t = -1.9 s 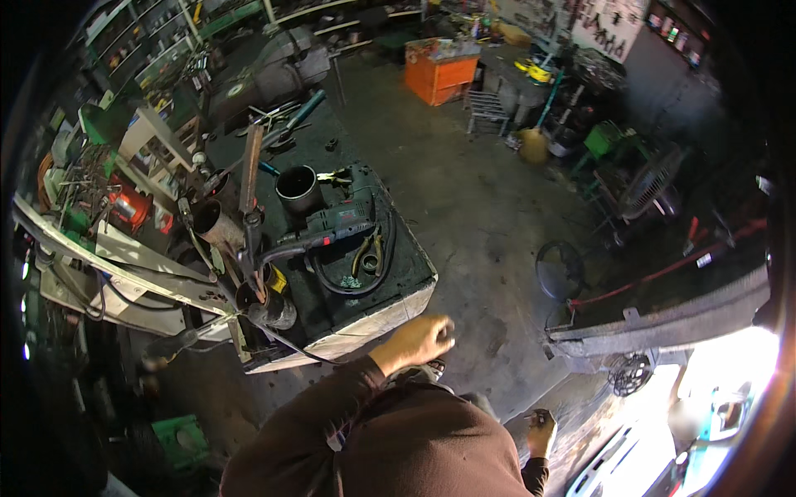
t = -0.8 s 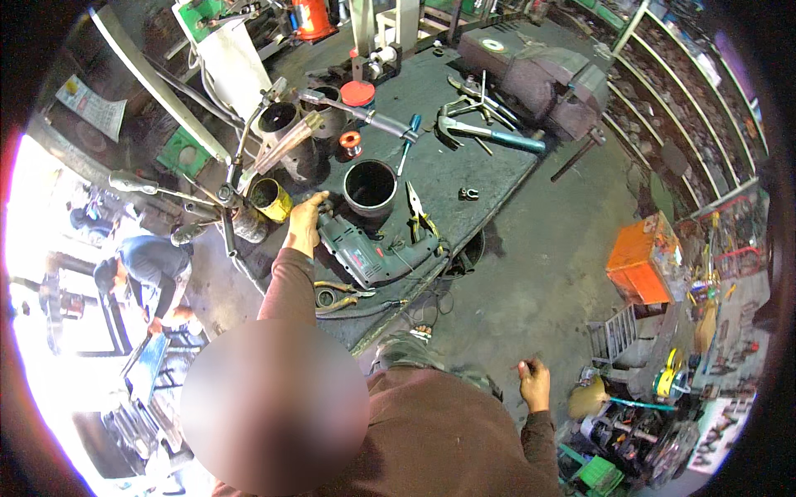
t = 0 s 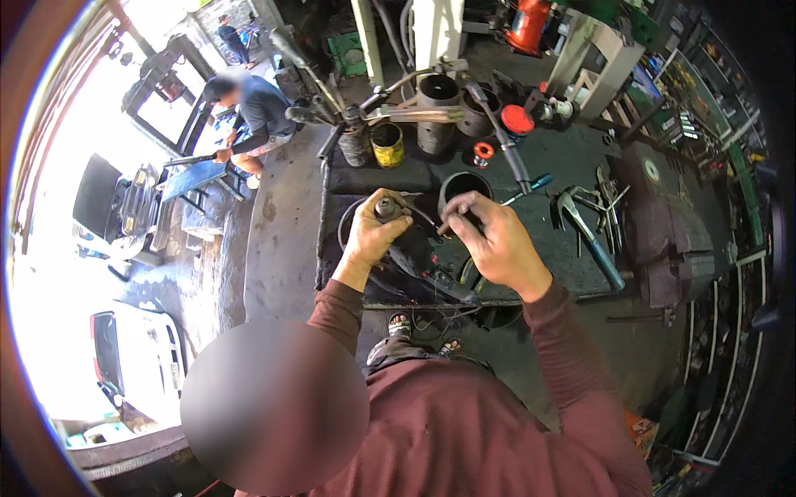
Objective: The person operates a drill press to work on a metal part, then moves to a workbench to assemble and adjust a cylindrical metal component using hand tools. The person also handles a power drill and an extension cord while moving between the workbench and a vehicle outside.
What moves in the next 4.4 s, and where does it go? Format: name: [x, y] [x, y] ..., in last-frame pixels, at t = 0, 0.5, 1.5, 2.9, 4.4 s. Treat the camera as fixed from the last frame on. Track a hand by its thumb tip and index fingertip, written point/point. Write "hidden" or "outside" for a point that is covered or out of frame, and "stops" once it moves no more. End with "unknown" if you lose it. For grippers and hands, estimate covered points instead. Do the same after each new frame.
metal twist drill bit: [453, 220] [379, 186] [377, 181] hidden hidden
left hand: [409, 222]/[404, 205] [415, 236]/[412, 208] [419, 224]/[399, 205] [418, 223]/[408, 217] [407, 241]/[401, 208]
right hand: [454, 219]/[453, 216] [371, 183]/[380, 189] [374, 187]/[379, 187] [411, 267]/[409, 230] [410, 272]/[403, 232]

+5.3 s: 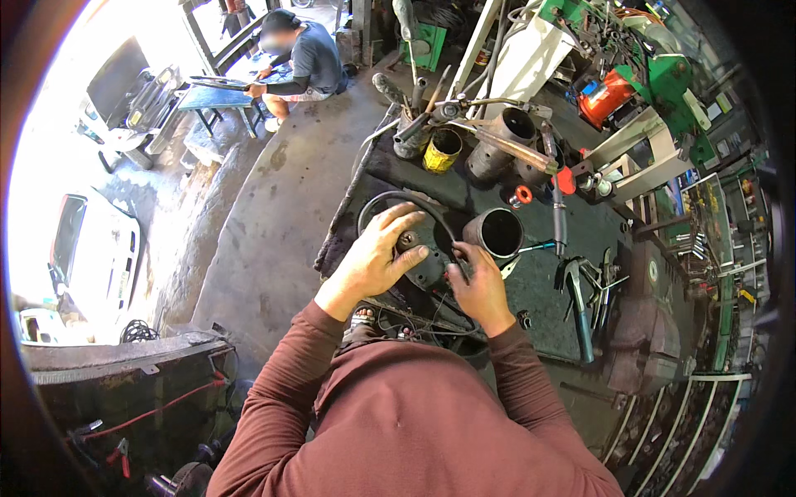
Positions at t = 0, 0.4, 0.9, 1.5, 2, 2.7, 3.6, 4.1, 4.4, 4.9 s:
dark green corded power drill: [428, 267] [417, 261] [418, 259] [426, 248] [423, 243] [425, 280] [425, 283] [428, 279] [422, 285] [393, 273]
left hand: [425, 254]/[418, 215] [416, 253]/[414, 212] [420, 241]/[410, 203] [431, 238]/[416, 199] [431, 242]/[416, 205] [425, 239]/[411, 221] [438, 250]/[432, 218] [427, 239]/[413, 218] [423, 259]/[415, 226] [410, 252]/[396, 230]
right hand: [450, 271]/[457, 248] [403, 271]/[393, 238] [398, 247]/[390, 233] [407, 248]/[416, 218] [406, 245]/[411, 220] [424, 237]/[420, 229] [399, 249]/[431, 227] [411, 237]/[431, 228] [406, 241]/[425, 232] [386, 245]/[404, 233]

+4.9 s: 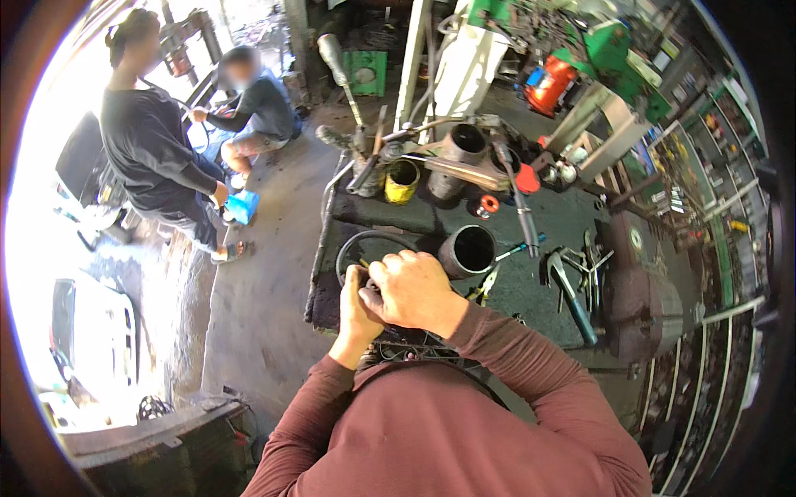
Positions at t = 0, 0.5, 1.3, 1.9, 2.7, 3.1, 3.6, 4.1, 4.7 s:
dark green corded power drill: [379, 317] [367, 324] [381, 316] [405, 309] [410, 307] [417, 302] [412, 310] [377, 291] [369, 313]
metal twist drill bit: hidden hidden hidden [470, 321] [424, 245] [412, 234] [384, 237] [361, 239] [346, 256]
left hand: [392, 293]/[374, 276] [376, 310]/[367, 283] [385, 299]/[375, 268] [394, 285]/[380, 266] [411, 277]/[397, 256] [424, 274]/[409, 247] [408, 279]/[404, 244] [388, 263]/[374, 243] [373, 279]/[366, 261]
right hand: [367, 293]/[381, 278] [354, 304]/[368, 292] [368, 296]/[381, 276] [475, 310]/[476, 307] [413, 260]/[411, 257] [413, 248]/[410, 242] [407, 258]/[415, 250] [369, 261]/[384, 251] [357, 276]/[371, 263]

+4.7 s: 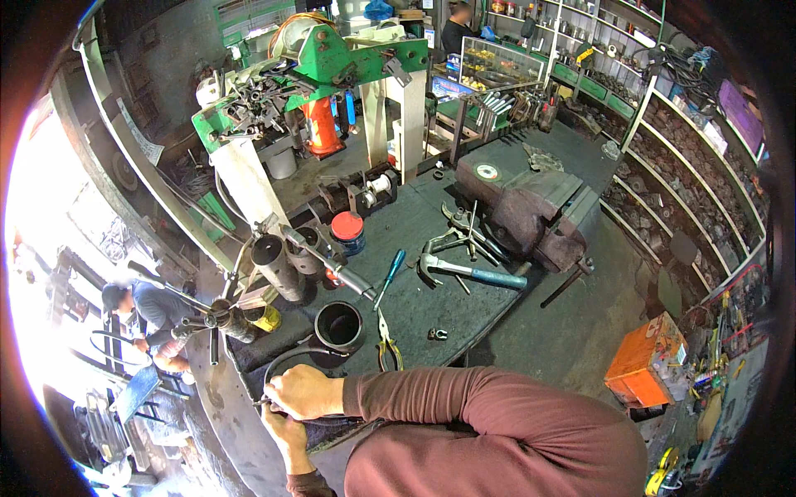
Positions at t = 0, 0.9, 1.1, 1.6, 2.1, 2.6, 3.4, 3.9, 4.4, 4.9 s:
dark green corded power drill: [311, 425] [319, 417] [318, 415] [322, 412] [324, 410] [317, 417] [335, 398] [331, 399] [330, 399] [328, 405]
metal twist drill bit: [259, 401] [241, 386] [248, 376] [251, 378] [255, 381] [263, 372] [276, 358] [275, 355] [276, 353] [271, 368]
left hand: [295, 399]/[281, 391] [294, 399]/[273, 384] [295, 397]/[273, 382] [299, 398]/[271, 383] [300, 399]/[277, 382] [297, 402]/[273, 386] [314, 378]/[290, 374] [314, 378]/[298, 366] [321, 374]/[309, 359] [314, 391]/[308, 375]
right hand: [276, 409]/[279, 393] [257, 399]/[254, 387] [260, 396]/[263, 379] [272, 396]/[271, 386] [274, 392]/[276, 382] [265, 399]/[265, 387] [295, 393]/[281, 367] [284, 383]/[290, 366] [286, 382]/[292, 368] [286, 393]/[290, 379]

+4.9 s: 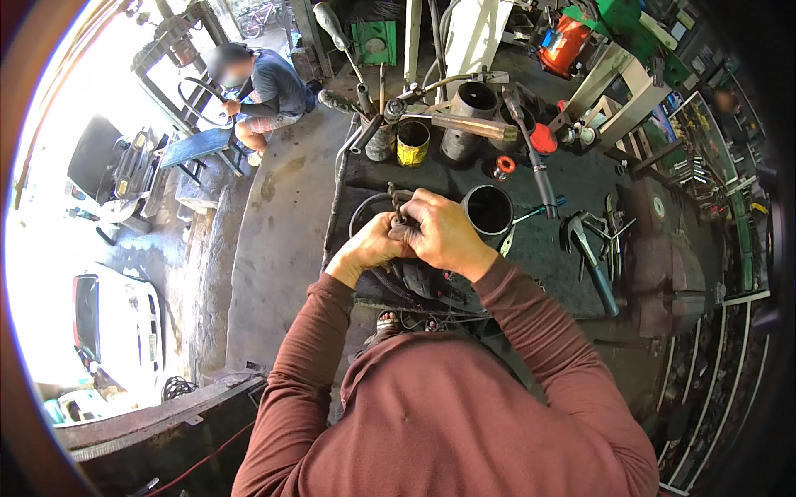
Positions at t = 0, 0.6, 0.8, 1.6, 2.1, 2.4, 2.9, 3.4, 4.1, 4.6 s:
dark green corded power drill: [420, 273] [425, 264] [408, 256] [399, 243] [412, 280] [399, 272] [405, 273] [412, 280] [419, 273] [419, 268]
metal twist drill bit: [394, 199] [388, 208] [383, 197] [378, 192] [370, 239] [384, 239] [390, 240] [397, 229] [353, 216] [390, 207]
left hand: [416, 251]/[420, 232] [422, 231]/[409, 223] [417, 215]/[412, 218] [416, 210]/[378, 226] [404, 253]/[372, 249] [410, 254]/[383, 251] [414, 255]/[390, 250] [422, 247]/[397, 241] [396, 229]/[386, 231] [404, 229]/[413, 220]
right hand: [395, 233]/[409, 222] [425, 286]/[434, 234] [392, 275]/[410, 231] [381, 244]/[398, 223] [393, 288]/[384, 270] [382, 269]/[393, 240] [384, 275]/[394, 241] [394, 274]/[396, 242] [485, 295]/[483, 293] [461, 264]/[461, 269]

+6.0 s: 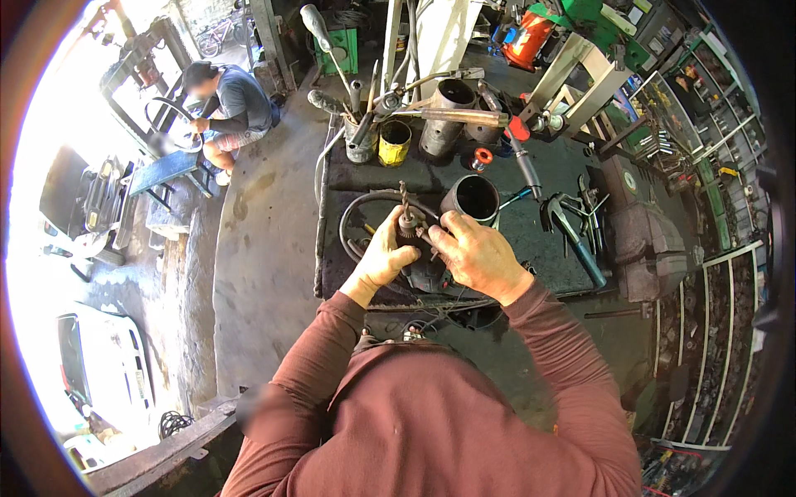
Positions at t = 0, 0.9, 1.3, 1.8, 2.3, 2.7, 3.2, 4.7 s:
dark green corded power drill: [420, 258] [424, 274] [424, 275] [417, 263] [418, 264] [410, 258] [418, 270] [427, 263]
metal twist drill bit: [404, 198] [410, 209] [413, 208] [411, 214] [400, 219] [389, 218] [401, 233] [425, 221]
metal chuck key: [425, 234] [428, 247] [425, 243] [427, 252] [472, 231] hidden hidden [437, 259]
left hand: [415, 253]/[415, 206] [417, 263]/[424, 219] [418, 264]/[428, 220] [437, 285]/[422, 214] [445, 277]/[412, 228] [433, 281]/[416, 235] [430, 296]/[423, 247] [443, 293]/[430, 220]
right hand: [446, 253]/[435, 230] [446, 266]/[438, 244] [440, 260]/[438, 245] [432, 268]/[429, 232] [471, 241]/[463, 216] [430, 210]/[435, 212] [464, 182]/[461, 188] [442, 266]/[451, 274]

